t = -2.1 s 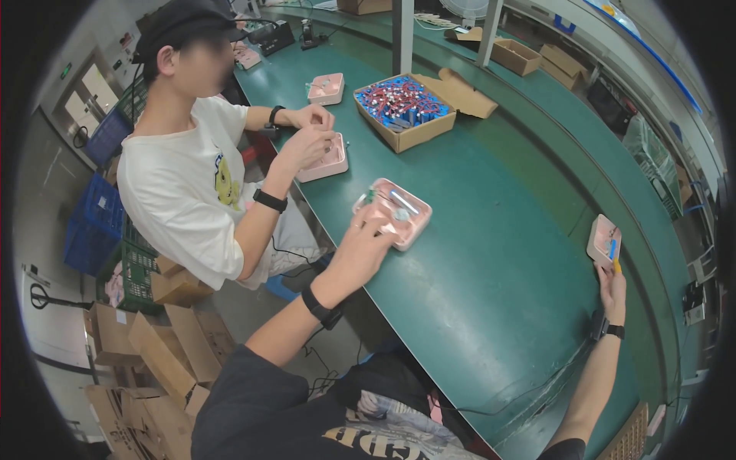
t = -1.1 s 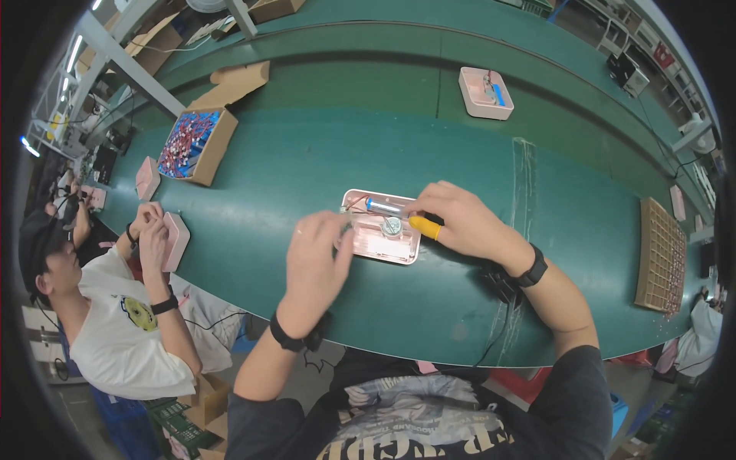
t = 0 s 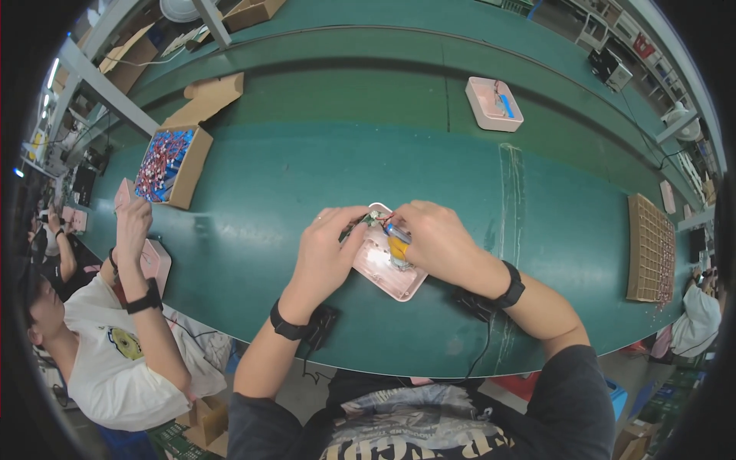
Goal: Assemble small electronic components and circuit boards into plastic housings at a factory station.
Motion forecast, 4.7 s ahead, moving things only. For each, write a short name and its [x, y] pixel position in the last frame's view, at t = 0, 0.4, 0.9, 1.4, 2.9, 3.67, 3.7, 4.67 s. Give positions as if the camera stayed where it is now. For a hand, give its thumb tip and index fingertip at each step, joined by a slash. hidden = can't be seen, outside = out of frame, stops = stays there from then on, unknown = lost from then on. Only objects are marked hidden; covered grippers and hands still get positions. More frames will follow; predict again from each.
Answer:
pink plastic housing: [388, 253] [386, 253] [391, 252] [391, 255] [396, 252] [401, 260] [401, 260] [390, 242]
blue battery with wires: [398, 235] [395, 237] [433, 217] hidden hidden hidden hidden [415, 200]
green circuit board: [369, 220] [364, 226] [372, 213] [373, 229] [378, 228] [381, 230] [381, 230] [368, 215]
left hand: [364, 225]/[368, 211] [358, 234]/[362, 217] [362, 220]/[365, 205] [370, 218]/[373, 202] [377, 243]/[375, 216] [380, 243]/[379, 232] [380, 243]/[379, 232] [367, 229]/[363, 224]
right hand: [409, 237]/[398, 221] [406, 250]/[398, 230] [412, 203]/[408, 197] [406, 217]/[394, 202] [406, 227]/[397, 214] [411, 233]/[404, 223] [411, 232]/[404, 223] [427, 206]/[415, 187]

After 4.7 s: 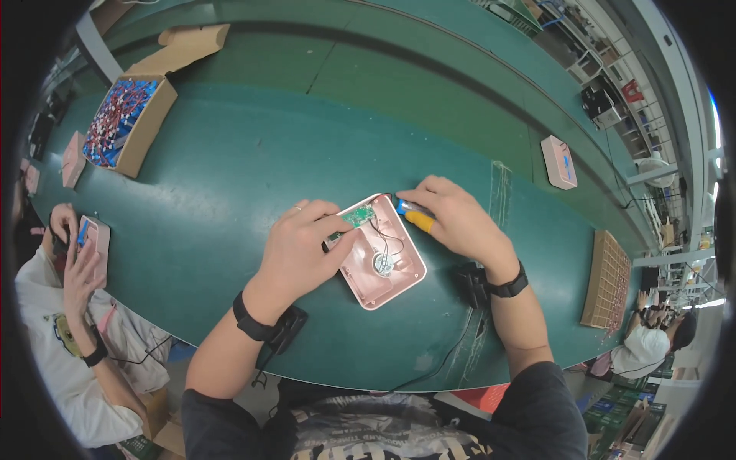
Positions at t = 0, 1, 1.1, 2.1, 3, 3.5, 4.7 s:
pink plastic housing: [375, 252] [364, 226] [364, 225] [389, 363] [358, 262] [356, 267] [357, 276]
blue battery with wires: [404, 208] hidden hidden [382, 215] [383, 239] [385, 246] [382, 263]
green circuit board: [354, 219] [335, 183] [335, 183] [375, 270] [344, 211] [347, 213] [354, 220]
left hand: [351, 234]/[346, 228] [328, 203]/[327, 199] [328, 203]/[327, 198] [352, 278]/[355, 274] [339, 227]/[334, 224] [343, 229]/[335, 227] [351, 235]/[345, 231]
right hand: [416, 216]/[407, 194] [389, 225]/[378, 217] [388, 225]/[379, 217] [383, 236]/[365, 215] [384, 239]/[382, 214] [392, 231]/[388, 209] [405, 251]/[402, 237]

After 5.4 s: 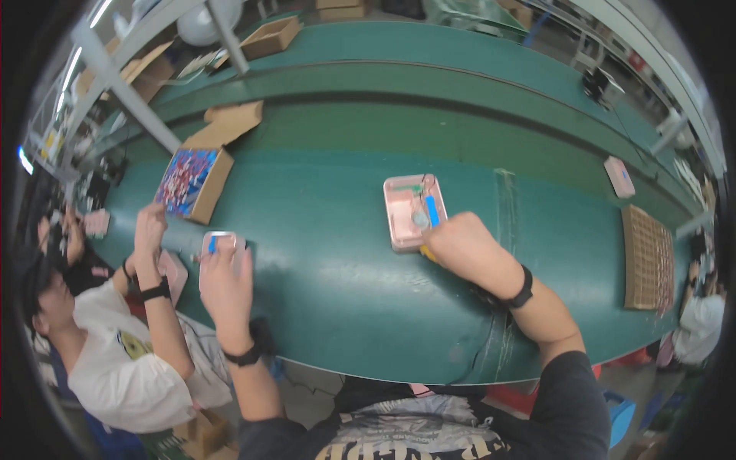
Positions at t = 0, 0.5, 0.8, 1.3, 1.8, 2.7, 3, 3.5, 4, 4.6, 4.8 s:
pink plastic housing: [415, 212] [466, 155] stops
pink plastic housing: [222, 253] [275, 267] [364, 288] [368, 291] [376, 299] [375, 300] [378, 302] [381, 317] [384, 318] stops
blue battery with wires: [432, 210] [479, 158] stops
blue battery with wires: [213, 245] [273, 249] [380, 279] [401, 227] [386, 243] [400, 233] stops
green circuit board: [222, 256] [244, 257] [346, 255] [349, 258] [359, 268] [347, 282] [357, 256] [351, 294] [360, 293] stops
left hand: [245, 255]/[234, 248] [293, 296]/[288, 281] [356, 316]/[361, 302] [339, 261]/[341, 259] [349, 259]/[355, 265] [362, 311]/[333, 271] [361, 309]/[338, 274] [360, 310]/[352, 285] [363, 309]/[362, 293] [364, 311]/[367, 300] [364, 309]/[368, 298]
right hand: [431, 246]/[439, 244] [444, 201]/[444, 181] [386, 280]/[369, 262] [399, 237]/[390, 220] [389, 266]/[378, 255] [390, 283]/[381, 272] [394, 262]/[387, 251] [392, 286]/[388, 280] [397, 291]/[394, 283] stops

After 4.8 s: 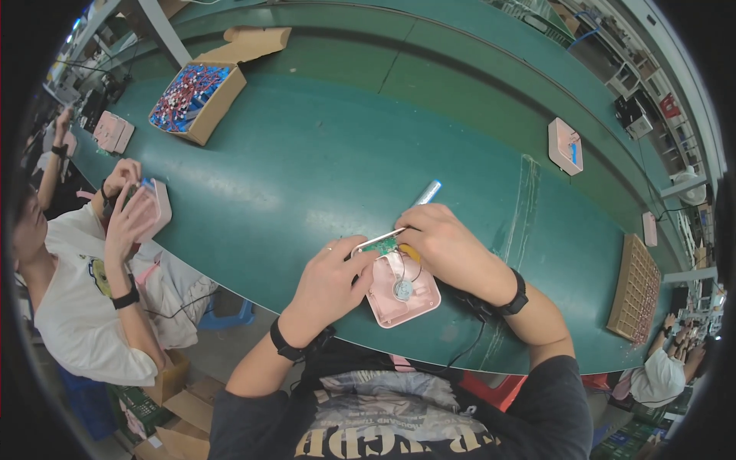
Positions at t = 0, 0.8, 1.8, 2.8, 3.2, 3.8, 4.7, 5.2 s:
pink plastic housing: [399, 281] [363, 246] [360, 245] [390, 302] [384, 302] [368, 258] [364, 260] [372, 261]
blue battery with wires: [428, 193] [428, 193] [428, 193] [402, 192] [393, 192] [401, 223] [382, 251] [391, 262]
green circuit board: [381, 247] [337, 215] [337, 222] [379, 265] [378, 267] [350, 230] stops
left hand: [368, 266]/[375, 255] [327, 239]/[328, 226] [332, 244]/[332, 233] [358, 283]/[368, 273] [356, 283]/[366, 273] [335, 248]/[340, 240] [339, 249]/[341, 242] [369, 272]/[369, 256]
right hand: [408, 253]/[403, 241] [397, 259]/[381, 250] [384, 261]/[379, 229] [401, 213]/[366, 223] [405, 194]/[394, 196] [411, 233]/[403, 218] [403, 280]/[392, 264] [382, 242]/[378, 228]

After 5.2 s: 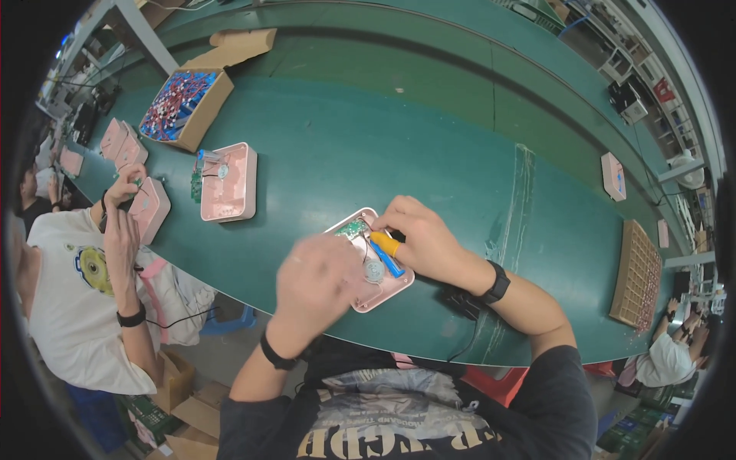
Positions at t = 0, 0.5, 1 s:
left hand: [366, 272]/[364, 255] [394, 281]/[386, 259] [385, 282]/[384, 255]

